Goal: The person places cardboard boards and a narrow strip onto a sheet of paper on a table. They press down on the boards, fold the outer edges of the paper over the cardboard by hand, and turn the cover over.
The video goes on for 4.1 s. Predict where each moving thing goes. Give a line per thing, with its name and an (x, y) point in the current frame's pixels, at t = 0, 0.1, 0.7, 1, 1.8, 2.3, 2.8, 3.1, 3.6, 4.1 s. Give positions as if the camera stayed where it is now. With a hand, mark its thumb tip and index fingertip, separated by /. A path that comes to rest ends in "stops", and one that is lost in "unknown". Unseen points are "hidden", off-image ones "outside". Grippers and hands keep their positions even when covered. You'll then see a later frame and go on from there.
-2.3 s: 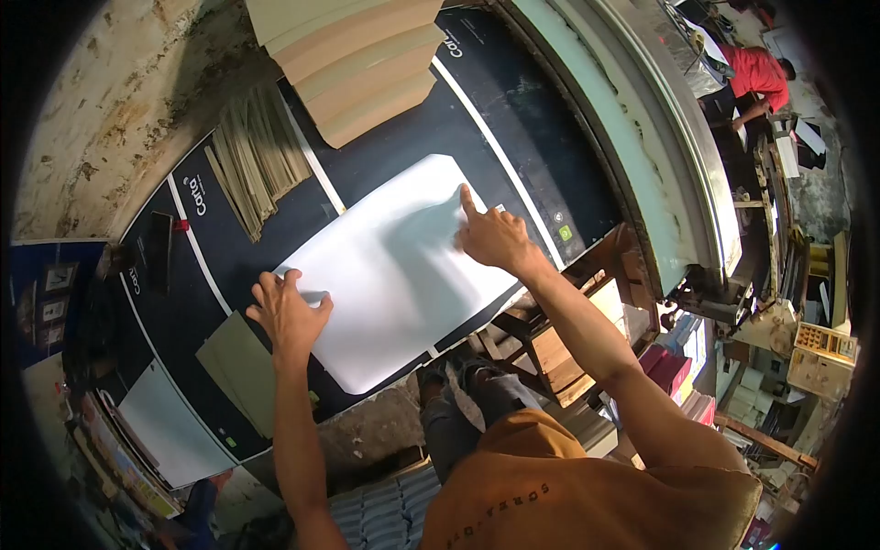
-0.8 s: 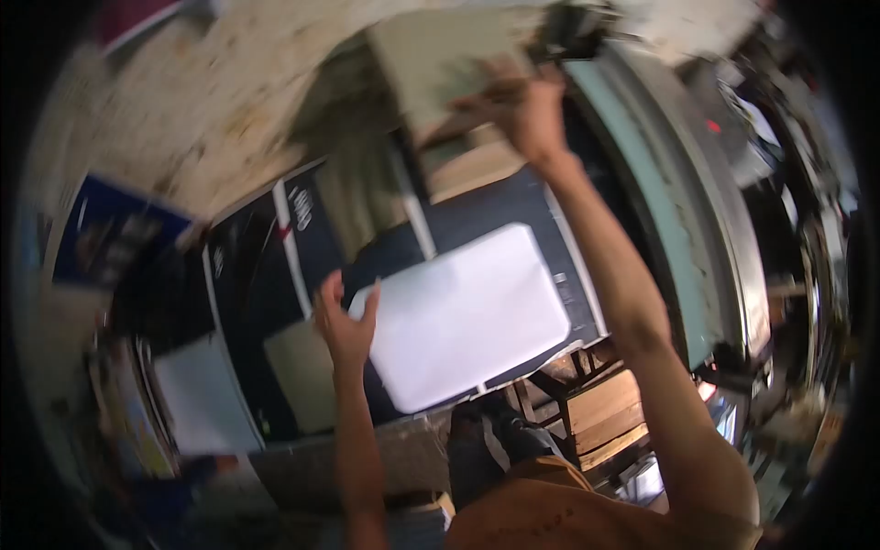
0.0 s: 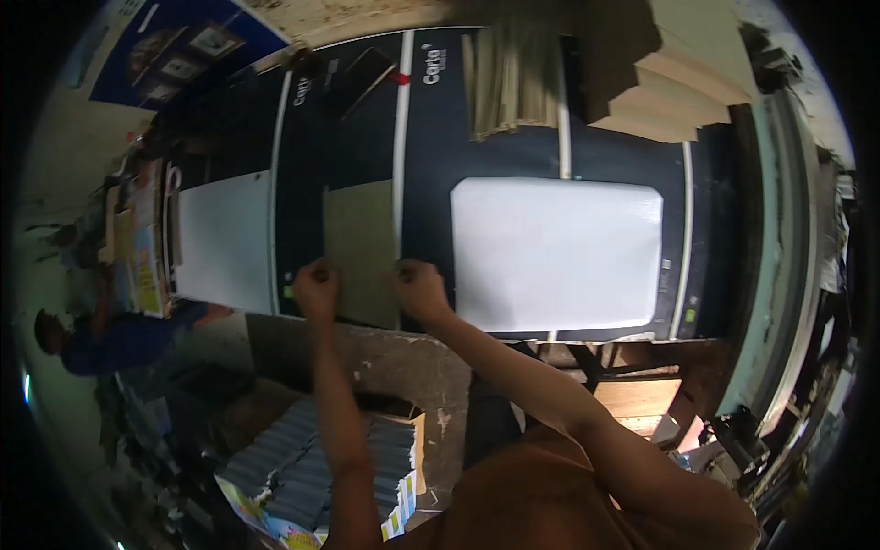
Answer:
olive-brown cardboard board: (362, 252) (359, 250) (523, 284) (535, 256) (547, 255) (519, 253) stops
left hand: (333, 269)/(322, 260) (325, 271)/(312, 262) (473, 294)/(484, 287) (456, 262)/(460, 255) (470, 269)/(460, 245) (459, 274)/(461, 258) (459, 277)/(463, 257) stops
right hand: (384, 276)/(397, 263) (388, 273)/(395, 271) (588, 292)/(583, 271) (577, 280)/(575, 276) (591, 268)/(584, 266) (561, 273)/(560, 274) stops

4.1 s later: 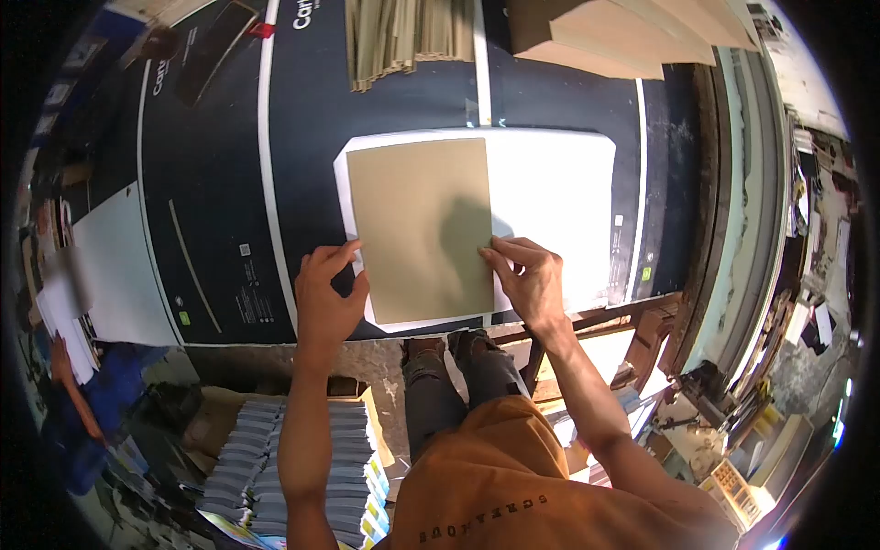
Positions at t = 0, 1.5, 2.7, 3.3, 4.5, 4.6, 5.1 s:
right hand: (490, 253)/(491, 242) (494, 253)/(494, 240) (533, 301)/(557, 250) stops

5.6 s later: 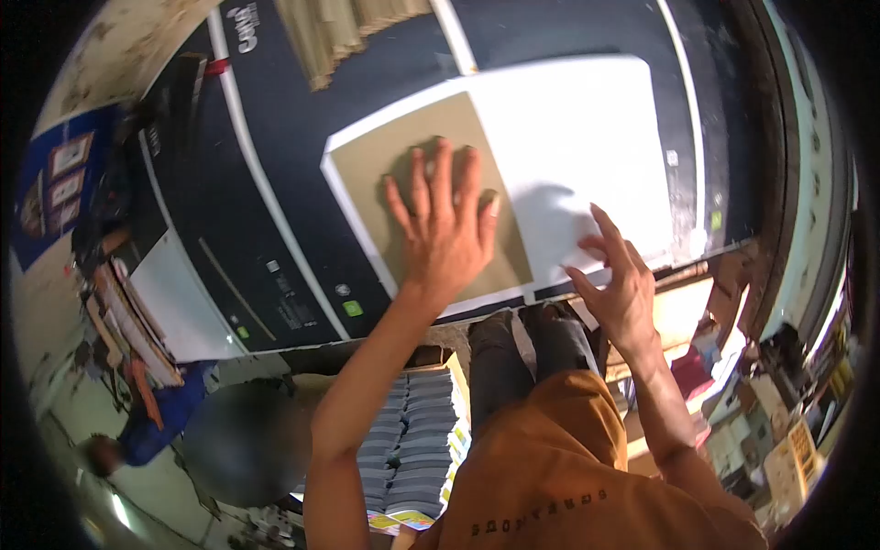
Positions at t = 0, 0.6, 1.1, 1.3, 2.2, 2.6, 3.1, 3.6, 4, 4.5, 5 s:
narrow cardboard strip: (232, 290) (232, 290) (258, 291) (408, 240) (529, 182) (517, 182) stops
left hand: (488, 204)/(468, 152) (321, 215)/(296, 196) (272, 311)/(266, 302) (431, 307)/(425, 285) (526, 203)/(499, 137) (526, 204)/(504, 141) (522, 199)/(503, 141) stops
right hand: (574, 272)/(596, 206) (581, 272)/(596, 217) (432, 360)/(420, 307) (459, 361)/(446, 333) (557, 281)/(549, 281) (548, 275)/(540, 274) (538, 273)/(534, 274) (539, 282)/(534, 283) (544, 285)/(537, 287) (544, 311)/(544, 310) (544, 322)/(551, 310)

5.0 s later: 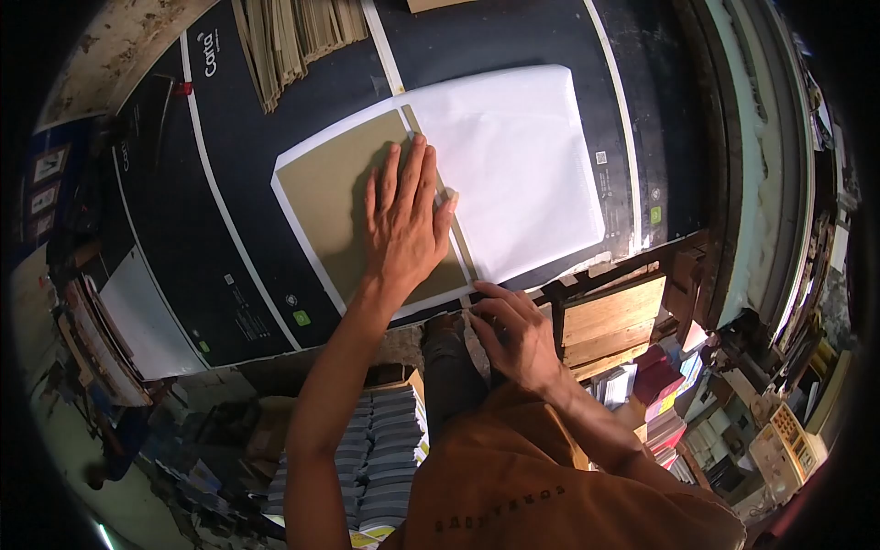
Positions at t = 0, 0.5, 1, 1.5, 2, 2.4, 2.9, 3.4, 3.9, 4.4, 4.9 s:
olive-brown cardboard board: hidden hidden hidden hidden hidden hidden hidden (649, 231) (527, 169) (513, 173) (508, 173)
right hand: (477, 321)/(483, 309) (476, 318)/(481, 304) (475, 319)/(483, 302) (475, 320)/(482, 306) (477, 321)/(485, 311) (541, 307)/(547, 295) (681, 250)/(699, 225) (736, 239)/(710, 225) (586, 171)/(590, 179) (573, 176)/(583, 180) (574, 184)/(589, 176)

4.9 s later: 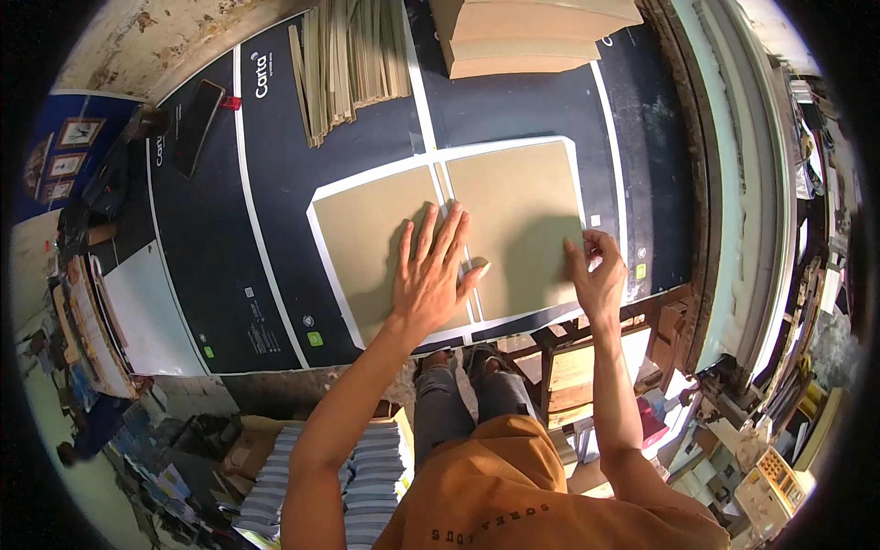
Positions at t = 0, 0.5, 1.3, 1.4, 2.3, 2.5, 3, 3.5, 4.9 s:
left hand: (478, 269)/(463, 217) (477, 269)/(465, 214) (477, 268)/(467, 211) (476, 268)/(466, 212) (476, 269)/(455, 210) (478, 278)/(453, 212) (474, 275)/(455, 211) (480, 284)/(457, 213) (529, 187)/(535, 143)
right hand: (570, 243)/(583, 236) (569, 242)/(582, 237) (569, 241)/(582, 232) (569, 241)/(583, 231) (491, 233)/(509, 185) (489, 233)/(507, 186) (491, 231)/(510, 186) (492, 232)/(511, 187) (609, 198)/(621, 176)

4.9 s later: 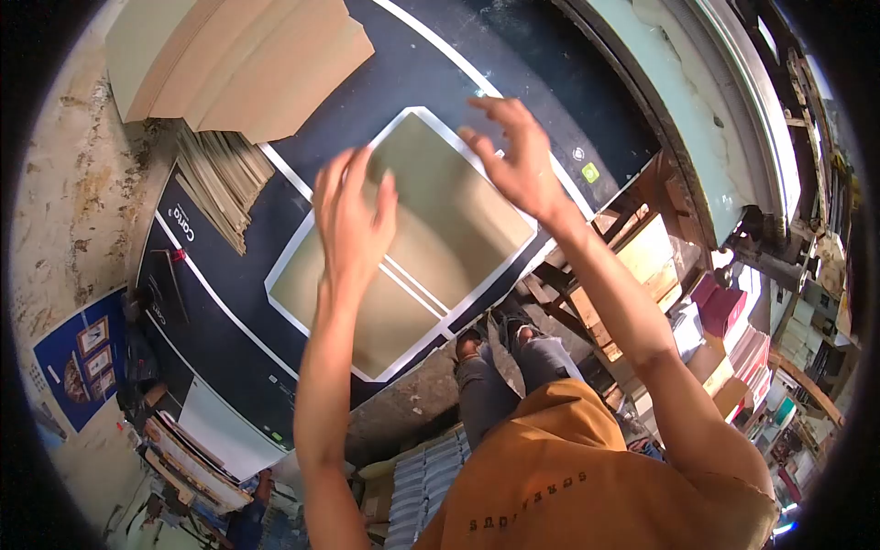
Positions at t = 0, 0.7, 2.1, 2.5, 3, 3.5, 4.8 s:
left hand: (387, 186)/(364, 145) (399, 114)/(397, 104) (400, 127)/(392, 89) (382, 305)/(344, 281) (380, 295)/(343, 270) (426, 295)/(361, 239) (390, 265)/(343, 224)
right hand: (469, 138)/(476, 104) (440, 97)/(438, 93) (560, 263)/(549, 238) (418, 267)/(393, 224) (406, 256)/(371, 234) (399, 238)/(369, 203) (373, 226)/(339, 205)

